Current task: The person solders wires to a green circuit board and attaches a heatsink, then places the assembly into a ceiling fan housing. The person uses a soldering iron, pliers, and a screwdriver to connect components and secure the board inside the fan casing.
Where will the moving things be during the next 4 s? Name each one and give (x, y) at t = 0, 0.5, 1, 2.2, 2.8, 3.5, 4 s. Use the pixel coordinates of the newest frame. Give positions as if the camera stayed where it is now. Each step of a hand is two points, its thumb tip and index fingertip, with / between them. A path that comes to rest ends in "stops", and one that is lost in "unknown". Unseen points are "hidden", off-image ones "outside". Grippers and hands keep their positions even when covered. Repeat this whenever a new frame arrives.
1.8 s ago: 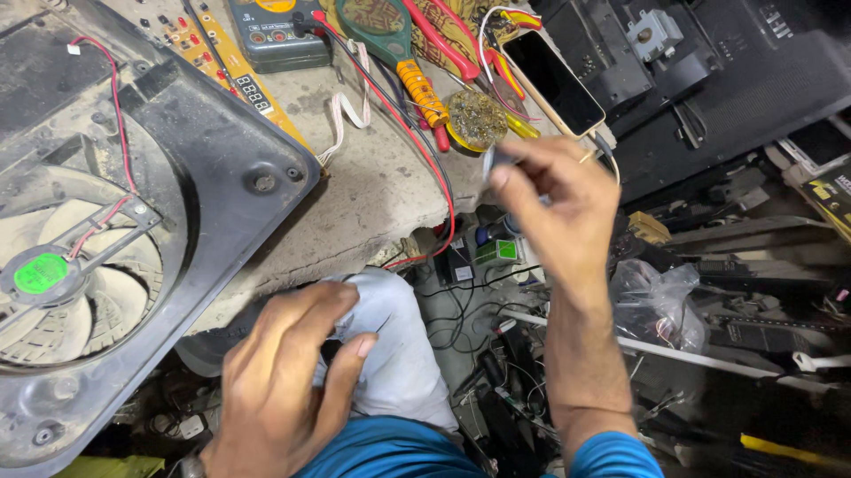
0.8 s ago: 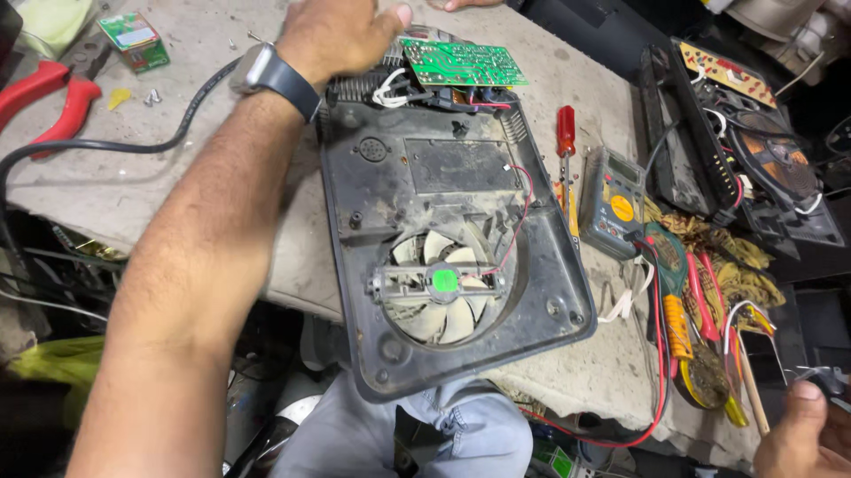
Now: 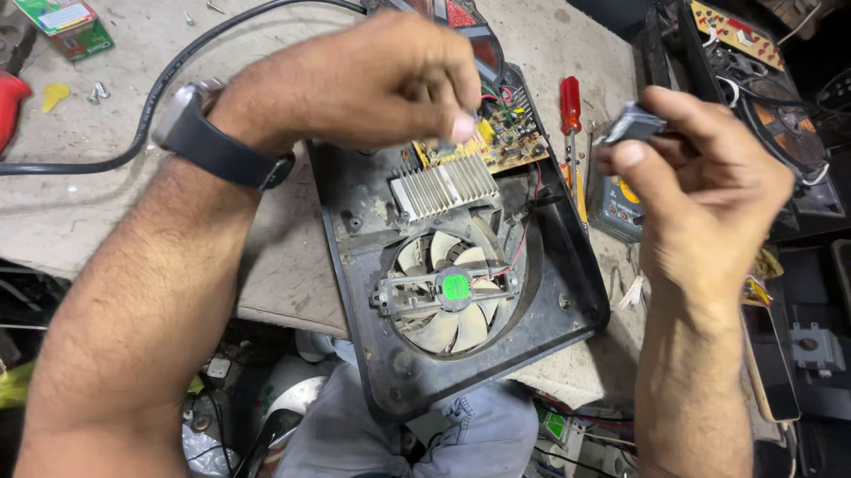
green circuit board with heatsink: (476, 143) (481, 153) (456, 175) (467, 173) (441, 163) (433, 164) (442, 165)
black box capacitor: (633, 126) (483, 98) hidden (444, 137) (424, 128) hidden hidden
left hand: (492, 138)/(487, 116) (458, 99)/(469, 77) (388, 3)/(397, 20) (434, 136)/(453, 118) (400, 136)/(411, 124) (387, 139)/(398, 136) (399, 148)/(420, 143)
right hand: (626, 142)/(661, 94) (483, 111)/(534, 63) (427, 131)/(444, 123) (466, 138)/(460, 147) (435, 122)/(426, 133) (429, 121)/(423, 132) (441, 120)/(434, 130)

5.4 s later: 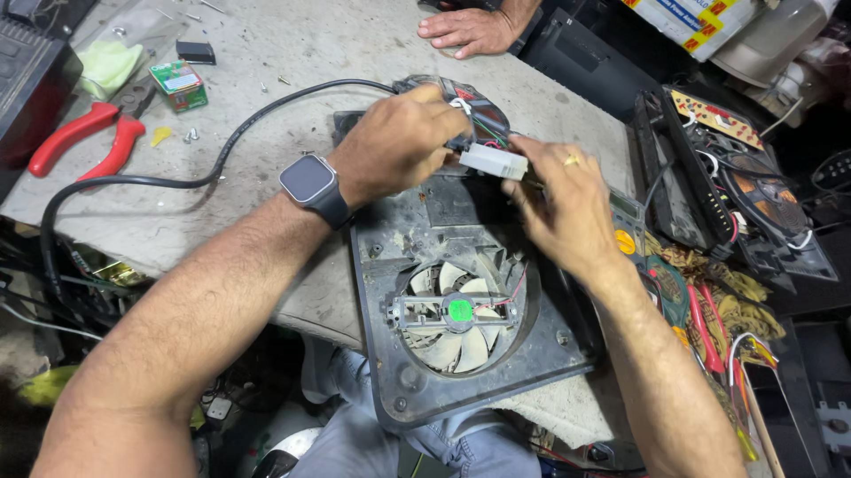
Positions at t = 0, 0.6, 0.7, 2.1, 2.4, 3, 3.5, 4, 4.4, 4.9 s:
green circuit board with heatsink: (492, 157) (470, 129) (486, 132) (495, 138) stops
blue-handled soldering iron: hidden hidden hidden (821, 463) (599, 213) (576, 213) stops
left hand: (451, 151)/(461, 135) (436, 141)/(439, 116) (434, 143)/(434, 118) (452, 149)/(440, 146) (456, 151)/(446, 151) stops
right hand: (500, 192)/(514, 139) (493, 104)/(518, 52) (545, 184)/(571, 130) (811, 431)/(826, 409) (629, 235)/(623, 215) (593, 231)/(594, 210) stops

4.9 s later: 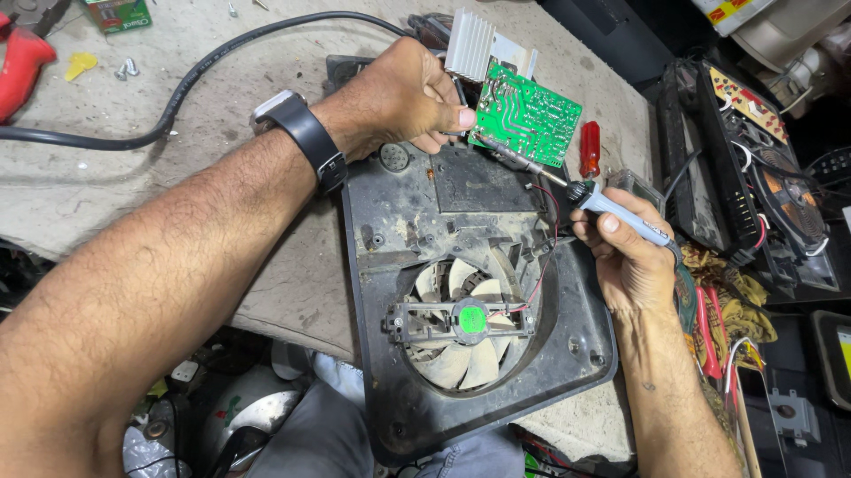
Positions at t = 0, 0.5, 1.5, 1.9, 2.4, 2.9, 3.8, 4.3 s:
blue-handled soldering iron: (593, 198) (588, 194) (581, 195) (581, 196) (582, 194) (594, 191) (584, 193) (690, 202)
left hand: (471, 122)/(455, 114) (458, 122)/(455, 99) (451, 132)/(453, 104) stops
right hand: (609, 219)/(611, 195) (606, 214)/(605, 192) (599, 214)/(597, 193) (600, 216)/(600, 194) (604, 212)/(599, 191) (620, 208)/(612, 187) (613, 206)/(600, 189) (756, 224)/(703, 213)

